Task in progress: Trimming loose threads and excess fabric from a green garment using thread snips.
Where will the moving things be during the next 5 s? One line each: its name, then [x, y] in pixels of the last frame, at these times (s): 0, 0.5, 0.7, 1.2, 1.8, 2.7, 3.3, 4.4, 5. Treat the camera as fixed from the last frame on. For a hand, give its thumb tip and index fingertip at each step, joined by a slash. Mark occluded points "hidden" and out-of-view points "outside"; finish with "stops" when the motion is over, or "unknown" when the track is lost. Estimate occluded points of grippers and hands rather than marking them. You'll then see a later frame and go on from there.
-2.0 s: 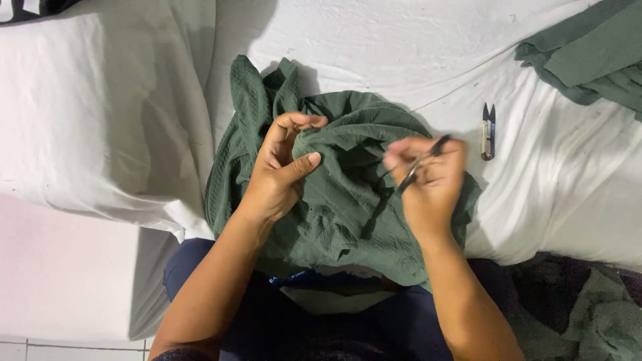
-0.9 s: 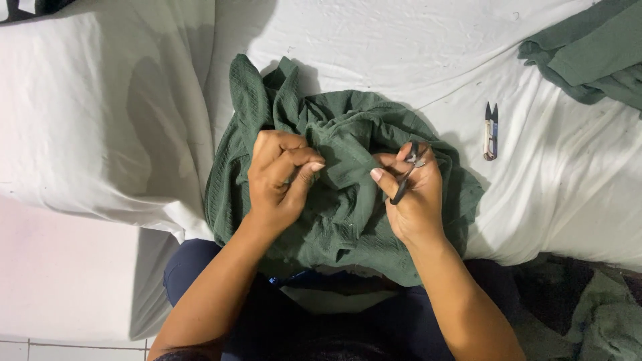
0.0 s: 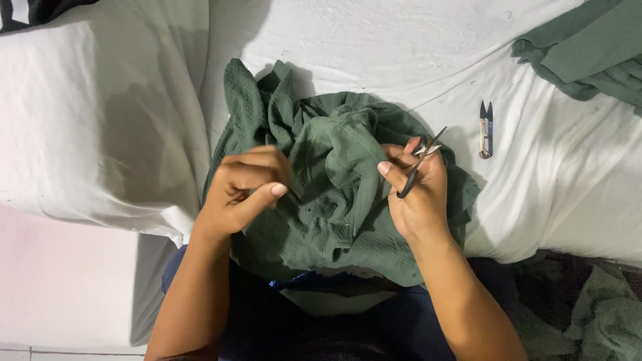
green garment: [336, 186] [335, 187] [337, 188] [333, 185] [334, 182] [335, 177] [331, 173] [327, 172] [334, 178]
black-handled scissors: [420, 160] [382, 179] [402, 170] [378, 170] [417, 158] [360, 195] [344, 196] [342, 194] [333, 218]
left hand: [288, 187]/[274, 213] [339, 163]/[339, 161] [330, 164]/[313, 155] [294, 148]/[284, 128] [294, 136]/[276, 110] [324, 169]/[315, 130] [306, 150]/[297, 127] [302, 148]/[295, 123] [260, 120]/[249, 104]
right hand: [376, 162]/[403, 148] [350, 186]/[377, 165] [369, 171]/[395, 157] [353, 174]/[379, 153] [385, 154]/[412, 145] [338, 181]/[362, 169] [334, 179]/[345, 174] [331, 184]/[345, 177] [351, 220]/[340, 200]

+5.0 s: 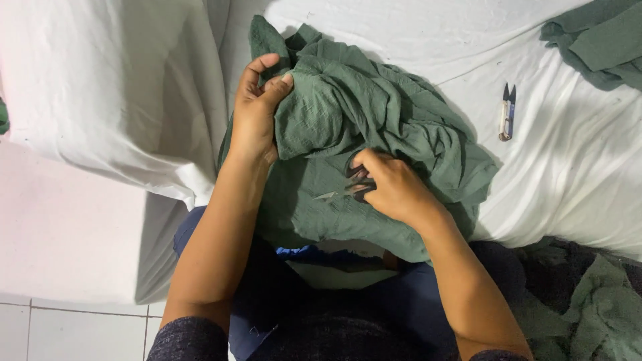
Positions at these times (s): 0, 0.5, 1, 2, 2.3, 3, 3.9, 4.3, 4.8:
green garment: [356, 145] [358, 143] [358, 156] [365, 139] [367, 145] [373, 116] stops
black-handled scissors: [349, 188] [379, 243] [404, 161] [366, 207] [461, 202] [543, 116] [434, 197] [428, 176] [418, 186]
left hand: [287, 79]/[276, 61] [278, 80]/[267, 66] [307, 176]/[324, 132] [286, 163]/[281, 133] [267, 156]/[222, 127] [232, 34]/outside [352, 172]/[347, 177] [346, 169]/[338, 165] [356, 130]/[349, 132]
right hand: [367, 192]/[358, 170] [373, 236]/[380, 211] [417, 169]/[429, 155] [347, 212]/[360, 201] [437, 199]/[480, 202] [511, 111]/[569, 106] [420, 199]/[441, 188] [422, 174]/[441, 167] [413, 188]/[430, 180]

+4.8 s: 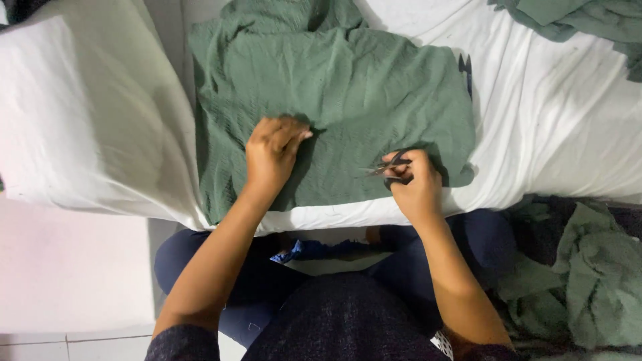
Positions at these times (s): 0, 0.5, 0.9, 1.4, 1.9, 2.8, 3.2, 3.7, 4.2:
green garment: [331, 112] [328, 111] [329, 110] [328, 109] [335, 110] [334, 107] [337, 100] stops
black-handled scissors: [388, 169] [403, 187] [410, 170] [334, 219] [355, 184] [314, 190] [280, 187] [347, 194] [284, 191]
left hand: [313, 130]/[307, 132] [320, 245]/[305, 244] [273, 131]/[263, 118] [307, 245]/[298, 246] [220, 153]/[207, 150] [226, 169]/[224, 122] [257, 172]/[242, 122] [245, 166]/[231, 123] [264, 178]/[245, 132]
right hand: [384, 172]/[398, 162] [384, 195]/[393, 180] [385, 167]/[408, 158] [331, 218]/[334, 213] [355, 183]/[357, 172] [289, 186]/[303, 175] [261, 180]/[270, 176] [324, 191]/[342, 184] [272, 181]/[275, 181]

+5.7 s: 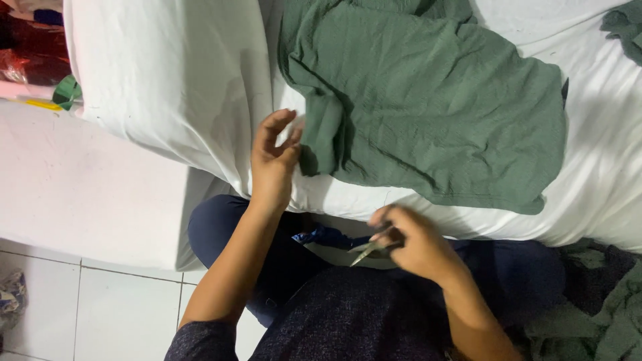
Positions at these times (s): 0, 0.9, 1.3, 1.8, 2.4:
black-handled scissors: [377, 243] [519, 183] [538, 189] [527, 178] [502, 198]
left hand: [296, 148]/[285, 111] [361, 153]/[373, 139] [445, 147]/[440, 149] [404, 247]/[393, 239] [459, 180]/[460, 178]
right hand: [376, 241]/[375, 225] [496, 180]/[526, 179] [518, 180]/[550, 184] [509, 174]/[533, 169] [476, 189]/[503, 188]

